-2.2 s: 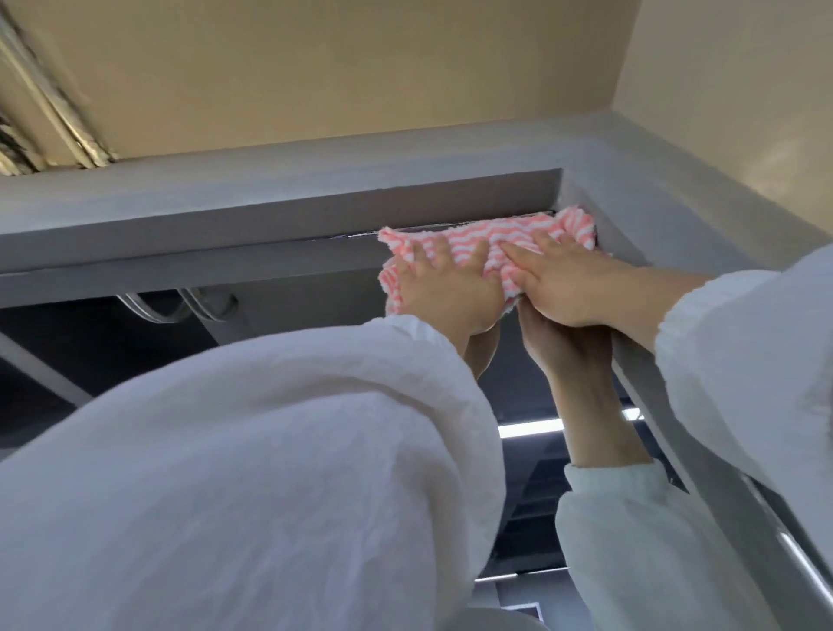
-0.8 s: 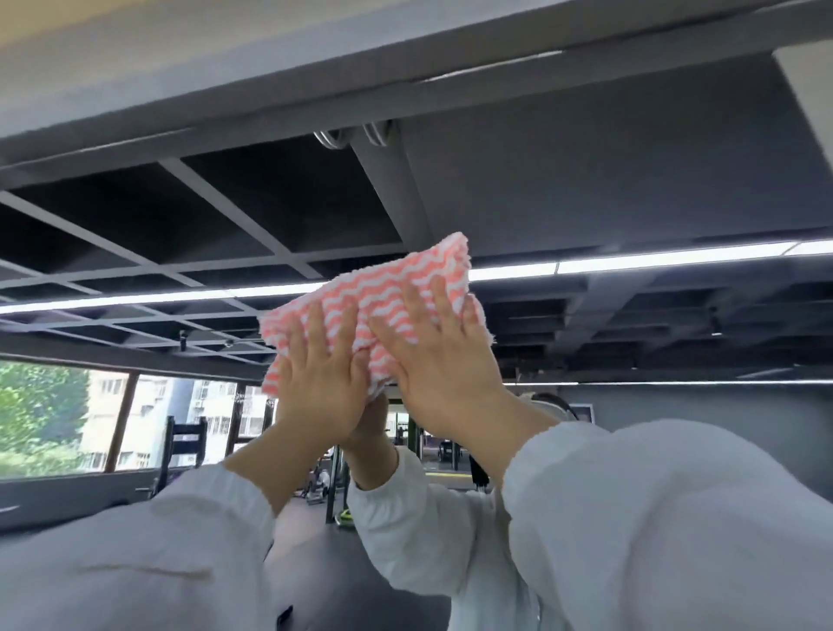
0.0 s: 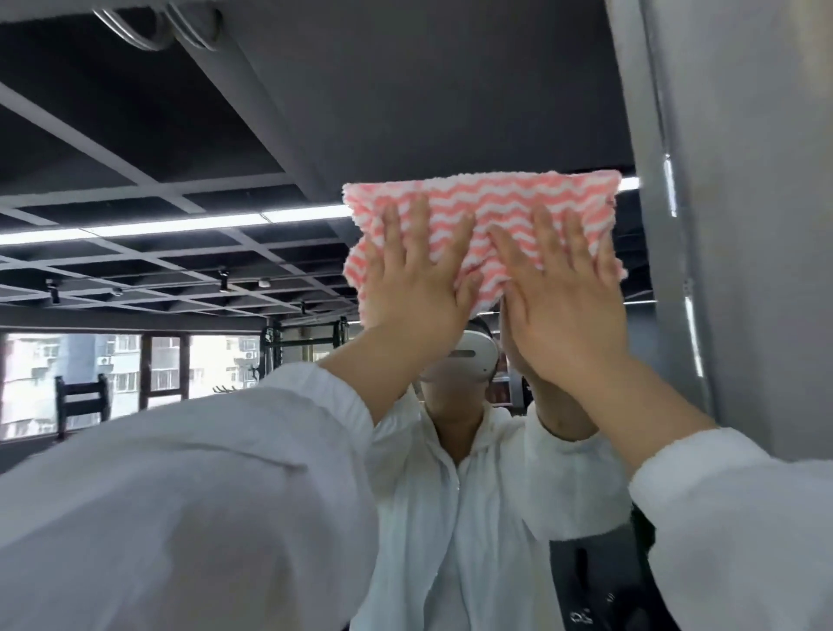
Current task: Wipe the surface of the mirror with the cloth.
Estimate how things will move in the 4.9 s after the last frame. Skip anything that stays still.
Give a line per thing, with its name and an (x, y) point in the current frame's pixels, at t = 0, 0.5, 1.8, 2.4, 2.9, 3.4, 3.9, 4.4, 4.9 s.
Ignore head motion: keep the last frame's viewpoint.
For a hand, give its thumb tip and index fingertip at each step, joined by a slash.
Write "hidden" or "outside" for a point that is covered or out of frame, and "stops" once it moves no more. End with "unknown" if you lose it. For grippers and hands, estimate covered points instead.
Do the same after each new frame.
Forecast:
pink and white wavy-striped cloth: (483, 238) (602, 388) (450, 395) (524, 254) (544, 211) (561, 536) (573, 467) (601, 568) (505, 378)
left hand: (478, 265)/(465, 202) (594, 420)/(592, 356) (440, 429)/(422, 366) (515, 278)/(499, 210) (530, 209)/(517, 148) (544, 529)/(534, 462) (555, 480)/(537, 409) (586, 593)/(566, 503) (483, 398)/(465, 335)
right hand: (510, 276)/(502, 224) (634, 430)/(630, 367) (465, 441)/(463, 380) (530, 254)/(533, 191) (547, 213)/(580, 147) (564, 559)/(575, 486) (576, 481)/(577, 417) (602, 600)/(599, 526) (507, 399)/(505, 339)

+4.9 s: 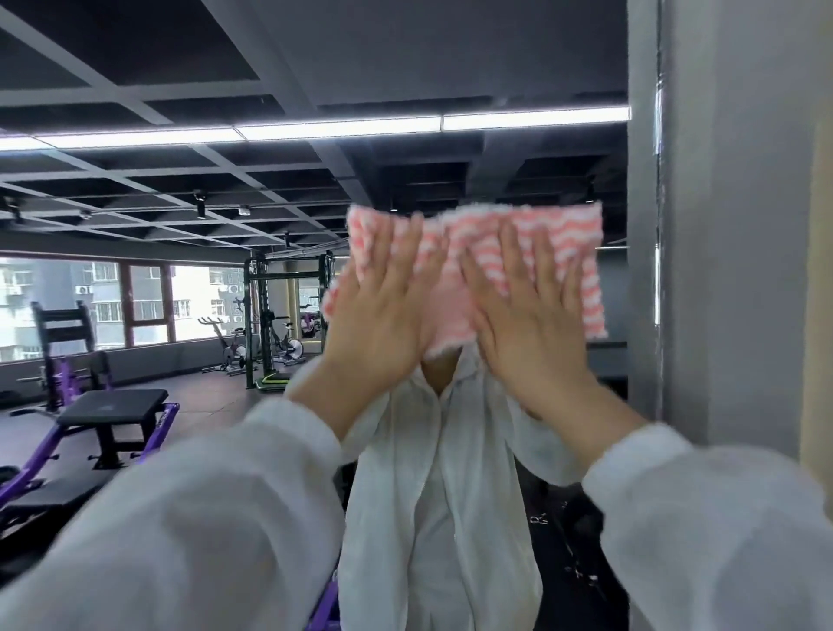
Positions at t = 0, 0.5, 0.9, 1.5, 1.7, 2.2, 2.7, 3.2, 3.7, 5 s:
pink and white wavy-striped cloth: (466, 276) (381, 254) (335, 450) (253, 132) (311, 210) (336, 164) (182, 245) (239, 358) (150, 196) (61, 271)
left hand: (443, 293)/(430, 233) (356, 266)/(342, 207) (318, 463)/(301, 400) (230, 141)/(207, 78) (294, 228)/(276, 161) (312, 183)/(304, 119) (168, 260)/(138, 204) (230, 372)/(203, 308) (131, 209)/(111, 150) (65, 310)/(20, 239)
right hand: (465, 294)/(468, 238) (382, 279)/(395, 213) (345, 489)/(335, 423) (251, 138)/(263, 58) (312, 220)/(341, 163) (337, 155)/(357, 88) (178, 257)/(182, 176) (247, 365)/(260, 290) (134, 205)/(160, 129) (64, 293)/(59, 214)

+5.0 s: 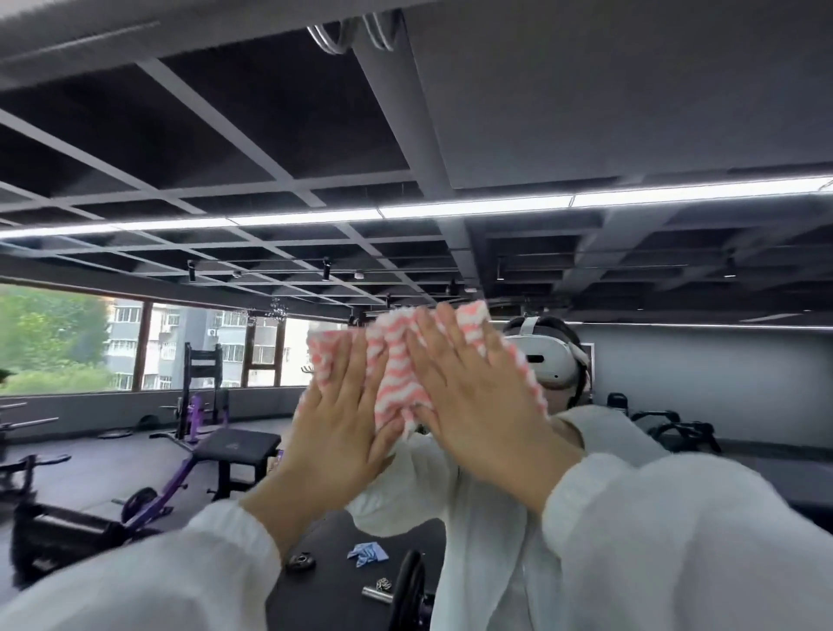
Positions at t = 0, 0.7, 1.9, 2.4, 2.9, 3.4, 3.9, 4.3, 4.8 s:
pink and white wavy-striped cloth: (406, 371) (406, 359) (269, 289) (196, 398) (485, 359) (383, 342) (271, 371) (255, 409) (260, 446)
left hand: (400, 407)/(375, 338) (379, 389)/(379, 326) (253, 308)/(236, 253) (186, 418)/(174, 386) (464, 399)/(463, 330) (350, 364)/(361, 304) (241, 421)/(243, 361) (194, 418)/(205, 400) (203, 379)/(206, 392)
right hand: (410, 393)/(415, 318) (406, 370)/(424, 309) (260, 304)/(285, 246) (197, 424)/(216, 384) (487, 392)/(513, 325) (371, 375)/(416, 312) (303, 411)/(310, 358) (297, 400)/(299, 370) (308, 387)/(361, 424)

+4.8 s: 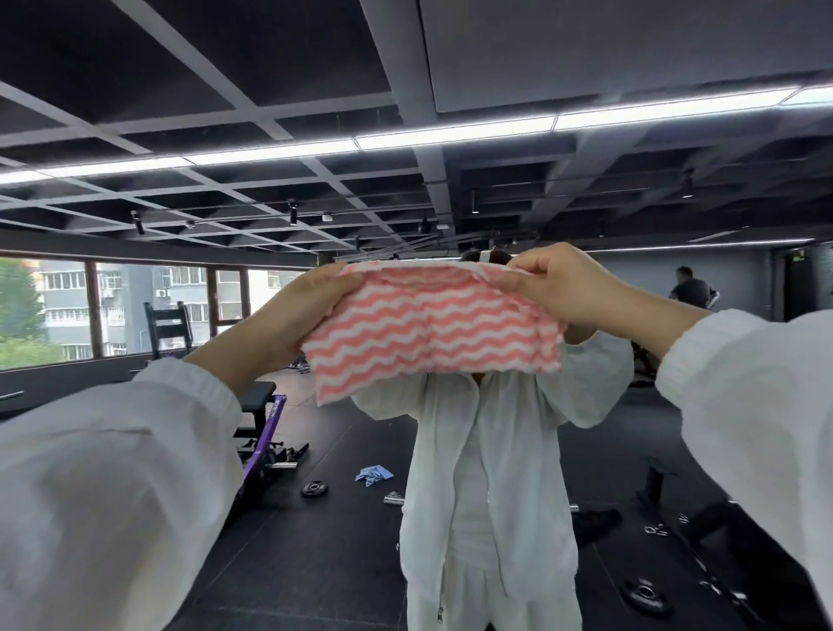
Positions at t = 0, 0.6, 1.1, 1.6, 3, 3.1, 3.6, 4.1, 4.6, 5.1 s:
pink and white wavy-striped cloth: (433, 327) (433, 363) (459, 397) (439, 428) (469, 337) (470, 335) (518, 336) (475, 304) (357, 265) (402, 360)
left hand: (367, 275)/(375, 285) (356, 297)/(358, 324) (371, 363)/(368, 370) (368, 374)/(358, 383) (413, 290)/(384, 220) (441, 296)/(395, 231) (512, 320)/(497, 263) (461, 290)/(446, 242) (332, 246)/(313, 207) (380, 336)/(362, 306)
right hand: (479, 269)/(516, 301) (483, 294)/(492, 317) (502, 339)/(501, 344) (510, 362)/(512, 370) (500, 318)/(512, 218) (495, 314)/(518, 220) (529, 296)/(539, 247) (465, 263)/(476, 225) (335, 233)/(337, 181) (390, 339)/(390, 304)

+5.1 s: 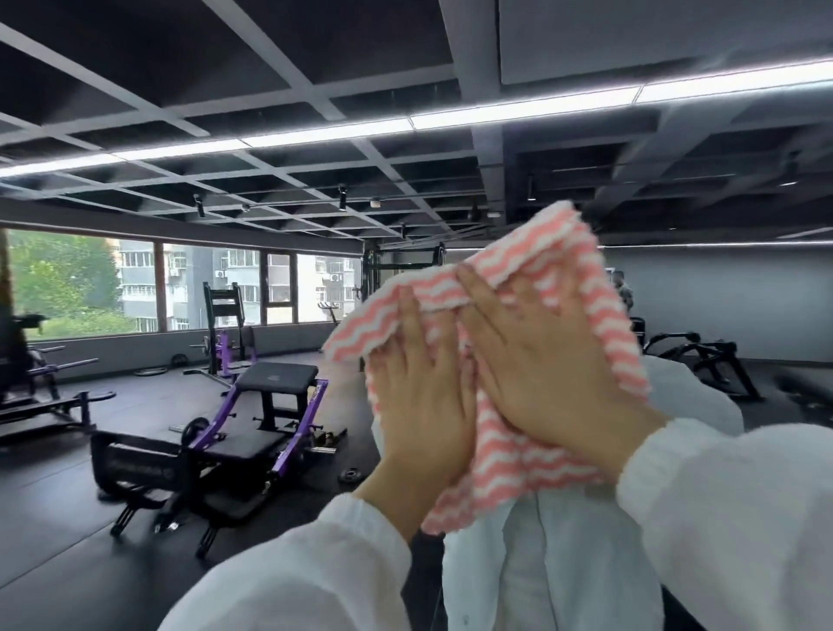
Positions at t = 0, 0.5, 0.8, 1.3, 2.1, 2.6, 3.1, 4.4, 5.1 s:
pink and white wavy-striped cloth: (488, 373) (519, 233) (415, 283) (593, 355) (339, 311) (463, 309) (294, 251) (176, 200) (137, 356)
left hand: (461, 340)/(436, 297) (491, 197)/(474, 138) (387, 259)/(358, 211) (561, 333)/(543, 273) (311, 292)/(291, 254) (437, 289)/(415, 228) (269, 236)/(253, 189) (142, 176)/(147, 127) (131, 343)/(138, 301)
right hand: (474, 344)/(472, 297) (504, 192)/(518, 132) (393, 266)/(383, 197) (577, 334)/(585, 267) (306, 292)/(303, 226) (442, 285)/(451, 227) (258, 227)/(264, 161) (146, 170)/(150, 116) (132, 336)/(136, 282)

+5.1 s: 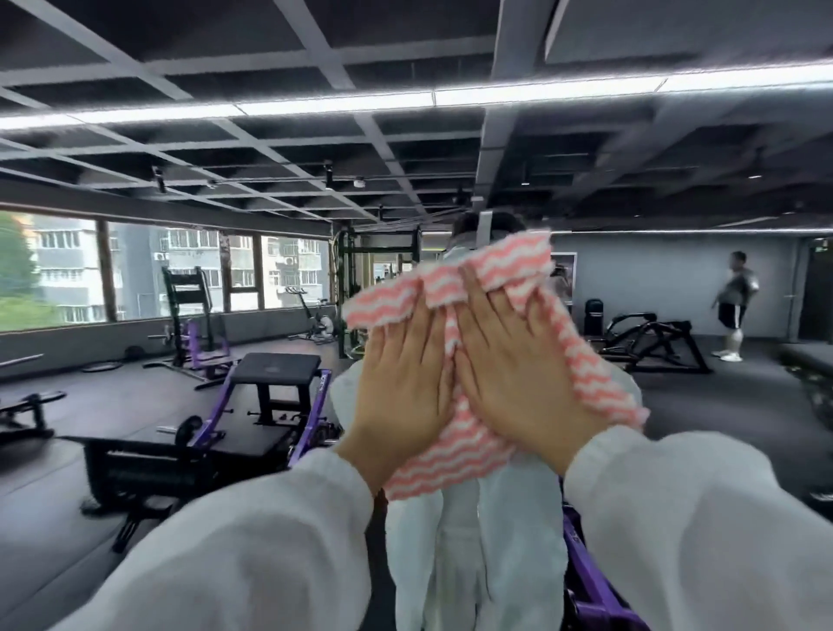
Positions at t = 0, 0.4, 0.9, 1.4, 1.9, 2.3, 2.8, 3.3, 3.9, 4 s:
pink and white wavy-striped cloth: (466, 366) (416, 339) (306, 259) (190, 286) (161, 365) (258, 309) (73, 311) (113, 284) (197, 272) (199, 285)
left hand: (450, 350)/(435, 297) (393, 312)/(379, 260) (274, 234)/(270, 184) (148, 259)/(152, 217) (137, 342)/(121, 308) (226, 278)/(230, 234) (43, 296)/(36, 258) (89, 255)/(77, 216) (175, 241)/(169, 187) (179, 258)/(173, 205)
right hand: (461, 341)/(465, 274) (408, 306)/(405, 250) (282, 224)/(289, 165) (166, 249)/(167, 195) (140, 335)/(146, 291) (236, 272)/(257, 217) (48, 300)/(40, 243) (84, 255)/(95, 202) (182, 236)/(202, 180) (186, 251)/(203, 194)

